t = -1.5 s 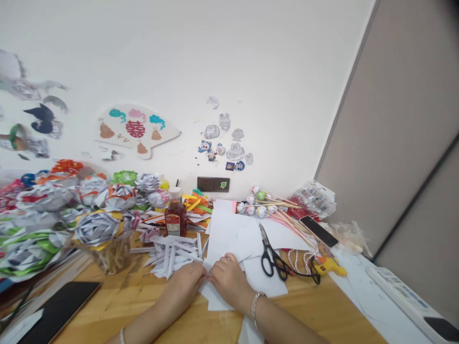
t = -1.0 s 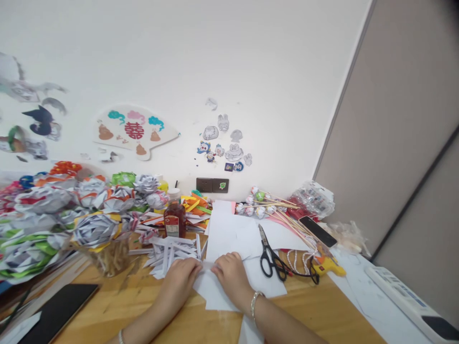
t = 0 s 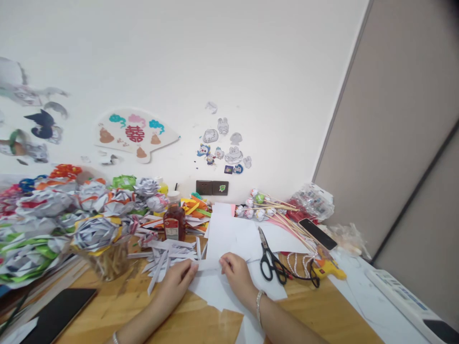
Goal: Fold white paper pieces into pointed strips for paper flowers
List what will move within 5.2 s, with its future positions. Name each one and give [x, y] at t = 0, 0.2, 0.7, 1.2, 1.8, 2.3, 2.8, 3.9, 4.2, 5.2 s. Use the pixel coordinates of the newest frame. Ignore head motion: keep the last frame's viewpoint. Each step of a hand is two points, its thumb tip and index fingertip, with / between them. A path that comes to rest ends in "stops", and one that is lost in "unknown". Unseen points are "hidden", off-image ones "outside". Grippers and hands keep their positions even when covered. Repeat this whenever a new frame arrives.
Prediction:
folded white paper strip: [208, 265] [206, 271] [207, 275] [209, 276] [207, 280] stops
left hand: [198, 263]/[192, 279] [198, 263]/[194, 278] [203, 275]/[202, 287] [204, 278]/[208, 284] [204, 278]/[204, 292] [203, 279]/[203, 293] [204, 277]/[203, 290] stops
right hand: [222, 260]/[220, 270] [218, 266]/[218, 277] [214, 274]/[213, 277] [214, 274]/[213, 280] [210, 283]/[207, 277] [209, 285]/[208, 280] [210, 274]/[212, 275] [211, 282]/[209, 277] [211, 279]/[208, 277] [209, 273]/[211, 277]

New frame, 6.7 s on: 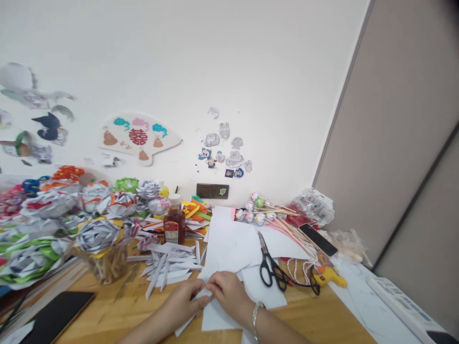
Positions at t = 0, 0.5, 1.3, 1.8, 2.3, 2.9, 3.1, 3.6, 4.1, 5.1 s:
folded white paper strip: [202, 295] [203, 293] [206, 272] [203, 276] [203, 274] [204, 271] [205, 272] [205, 271] [204, 271] [200, 271]
left hand: [207, 296]/[207, 304] [206, 299]/[203, 304] [204, 272]/[200, 280] [209, 275]/[207, 292] [206, 273]/[203, 286] [207, 279]/[205, 285] [207, 280]/[206, 284] [207, 280]/[209, 283] [208, 282]/[210, 283] [207, 279]/[207, 281]
right hand: [209, 287]/[207, 292] [212, 281]/[210, 286] [224, 260]/[223, 269] [210, 283]/[210, 286] [200, 303]/[203, 286] [207, 294]/[205, 286] [206, 295]/[205, 287] [207, 294]/[206, 286] [207, 288]/[210, 288] [205, 295]/[209, 295]

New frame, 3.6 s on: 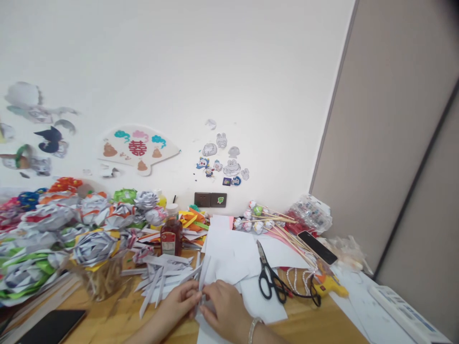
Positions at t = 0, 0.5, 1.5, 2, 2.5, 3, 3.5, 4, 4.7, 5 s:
left hand: [204, 294]/[206, 297] [205, 296]/[207, 297] [204, 292]/[205, 294] [207, 299]/[208, 296] [206, 293]/[207, 296] [209, 306]/[210, 294] [206, 303]/[207, 301] [206, 305]/[206, 308] [209, 305]/[206, 311] [210, 306]/[207, 314]
right hand: [204, 309]/[203, 300] [204, 302]/[208, 303] [202, 310]/[206, 311] [203, 303]/[211, 304] [204, 301]/[212, 304] [205, 301]/[212, 304] [207, 299]/[211, 303] [208, 300]/[212, 303] [207, 302]/[214, 305] [208, 301]/[215, 307]

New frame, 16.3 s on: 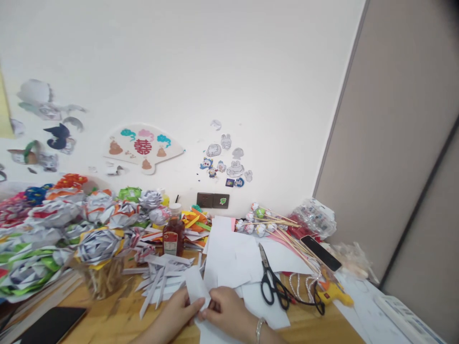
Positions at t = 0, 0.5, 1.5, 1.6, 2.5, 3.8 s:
left hand: [207, 296]/[201, 305] [207, 292]/[201, 306] [207, 289]/[199, 317] [209, 294]/[200, 314] [208, 293]/[199, 318] [208, 298]/[197, 325]
right hand: [203, 316]/[210, 315] [207, 308]/[209, 315] [211, 303]/[213, 318] [211, 305]/[213, 318] [209, 309]/[212, 319] [207, 312]/[211, 321]

